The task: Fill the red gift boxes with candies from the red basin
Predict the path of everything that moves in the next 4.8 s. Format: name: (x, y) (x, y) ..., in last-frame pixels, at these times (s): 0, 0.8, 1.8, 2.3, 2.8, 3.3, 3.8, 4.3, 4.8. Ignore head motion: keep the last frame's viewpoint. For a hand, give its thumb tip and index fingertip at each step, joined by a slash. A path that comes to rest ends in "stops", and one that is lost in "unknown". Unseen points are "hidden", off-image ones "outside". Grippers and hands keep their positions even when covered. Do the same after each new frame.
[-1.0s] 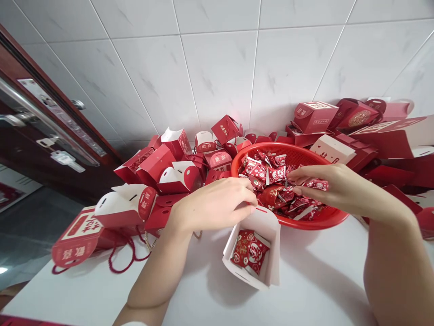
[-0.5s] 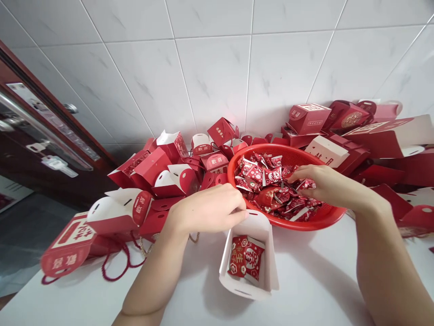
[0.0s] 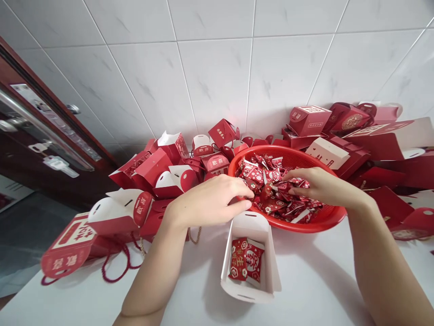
dark red candy with white heart label: hidden hidden hidden hidden (282, 167) (275, 173) (276, 177) (277, 183) (271, 180)
left hand: (252, 197)/(258, 201) (274, 164)/(257, 185) (258, 181)/(263, 186) (259, 186)/(261, 192) (259, 179)/(256, 186) (272, 177)/(272, 171) (274, 183)/(274, 180) (276, 192)/(270, 191) (276, 192)/(272, 186)
right hand: (288, 187)/(281, 184) (280, 170)/(270, 171) (291, 194)/(285, 199) (291, 187)/(290, 194) (291, 165)/(294, 172) (284, 167)/(286, 176) (280, 171)/(287, 184) (280, 176)/(299, 190) (275, 173)/(276, 180)

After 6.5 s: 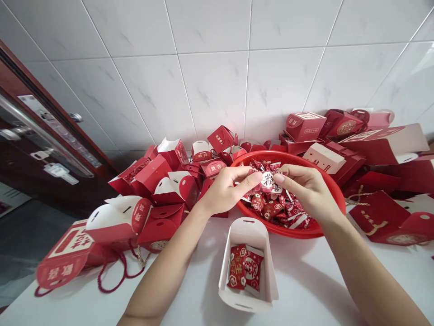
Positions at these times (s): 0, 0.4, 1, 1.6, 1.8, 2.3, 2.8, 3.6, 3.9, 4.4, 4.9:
dark red candy with white heart label: (267, 180) (267, 178) (267, 175) (270, 171) stops
right hand: (272, 176)/(280, 191) (274, 173)/(281, 189) (272, 176)/(277, 194) (274, 172)/(276, 192) (275, 173)/(276, 193) (274, 173)/(275, 194) (272, 189)/(274, 183) (269, 190)/(270, 164) (268, 189)/(269, 165) (271, 188)/(272, 161) (270, 187)/(272, 165)

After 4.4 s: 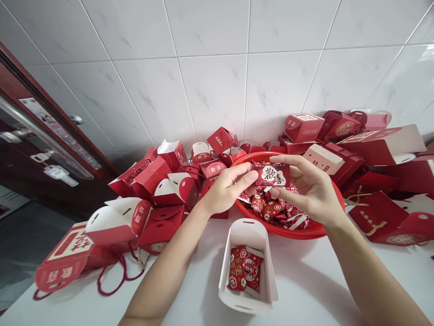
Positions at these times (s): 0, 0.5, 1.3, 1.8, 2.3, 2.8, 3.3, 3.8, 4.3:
dark red candy with white heart label: (271, 175) (271, 175) (270, 173) (256, 181) (255, 182) (258, 187) (251, 177) stops
left hand: (262, 171)/(254, 188) (262, 171)/(251, 187) (262, 173)/(254, 185) (253, 177)/(249, 184) (251, 177)/(243, 183) (253, 181)/(246, 183) (242, 173)/(235, 176) stops
right hand: (270, 189)/(271, 163) (270, 188)/(271, 166) (278, 174)/(277, 166) (289, 200)/(279, 199) (276, 204)/(273, 211) (281, 197)/(270, 202) (278, 187)/(264, 181) (280, 189)/(276, 192) (279, 206)/(271, 212)

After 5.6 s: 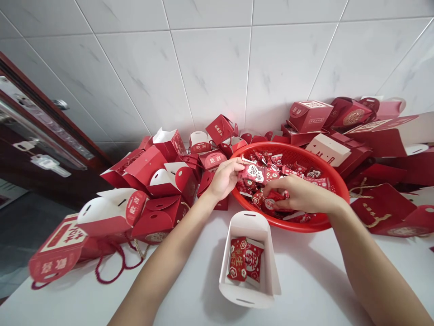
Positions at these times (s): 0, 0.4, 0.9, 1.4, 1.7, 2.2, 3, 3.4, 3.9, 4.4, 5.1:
dark red candy with white heart label: (254, 172) (253, 172) (253, 173) (253, 184) (249, 193) (248, 187) (249, 186) (253, 184) stops
red candy with round white label: hidden (271, 192) (273, 179) (273, 180) (271, 182) (267, 174) (268, 169) (267, 168) (266, 170) (267, 172) (266, 173)
left hand: (245, 167)/(240, 171) (245, 167)/(239, 170) (247, 168)/(240, 171) (251, 173)/(253, 170) (265, 177)/(265, 177) (261, 168)/(260, 176) (258, 165)/(259, 172) (259, 171)/(260, 170) (259, 168)/(255, 174) stops
right hand: (275, 203)/(265, 202) (272, 190)/(262, 186) (273, 177)/(265, 170) (268, 176)/(263, 166) (268, 177)/(260, 165) (266, 180)/(265, 172) (268, 171)/(267, 166) (268, 175)/(268, 165) (267, 178)/(279, 185) (270, 180)/(291, 189) (267, 182)/(279, 188)

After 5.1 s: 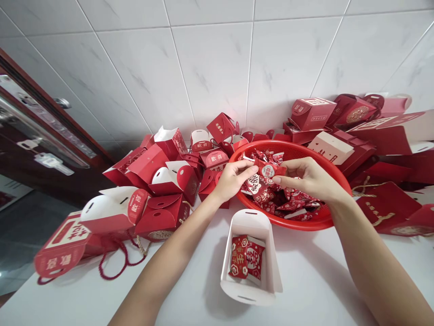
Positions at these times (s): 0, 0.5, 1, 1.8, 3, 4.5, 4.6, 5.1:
dark red candy with white heart label: (254, 183) (253, 184) (255, 185) (261, 181) (256, 215) (255, 258) stops
red candy with round white label: (268, 171) (268, 171) (270, 176) (273, 173) (271, 178) (267, 181) (265, 184) (261, 184)
left hand: (262, 168)/(258, 174) (264, 168)/(260, 173) (263, 170)/(263, 172) (261, 174)/(262, 161) (253, 210)/(268, 204) (256, 175)/(258, 169) (260, 175)/(259, 172) (257, 170)/(257, 176)
right hand: (269, 180)/(280, 187) (268, 176)/(276, 182) (266, 182)/(270, 183) (268, 180)/(274, 179) (266, 181)/(278, 183) (267, 190)/(264, 177) (266, 194)/(262, 180) (263, 200)/(274, 210)

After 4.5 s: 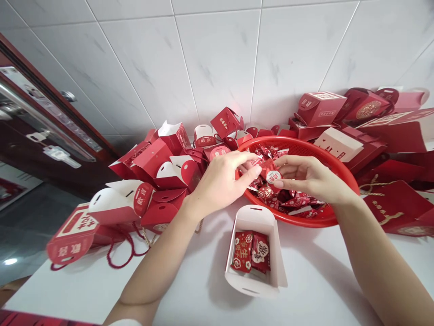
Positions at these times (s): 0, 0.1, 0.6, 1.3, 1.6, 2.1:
red candy with round white label: (273, 177) (270, 180) (266, 179) (267, 184) (258, 189) (250, 246)
left hand: (261, 170)/(263, 164) (265, 171)/(265, 167) (263, 165)/(262, 171) (267, 168)/(265, 174) (261, 170)/(263, 175) (256, 229)/(255, 242)
right hand: (273, 185)/(269, 172) (272, 190)/(267, 176) (268, 196)/(279, 206) (271, 201)/(276, 212) (273, 219)/(279, 220) (285, 260)/(272, 259)

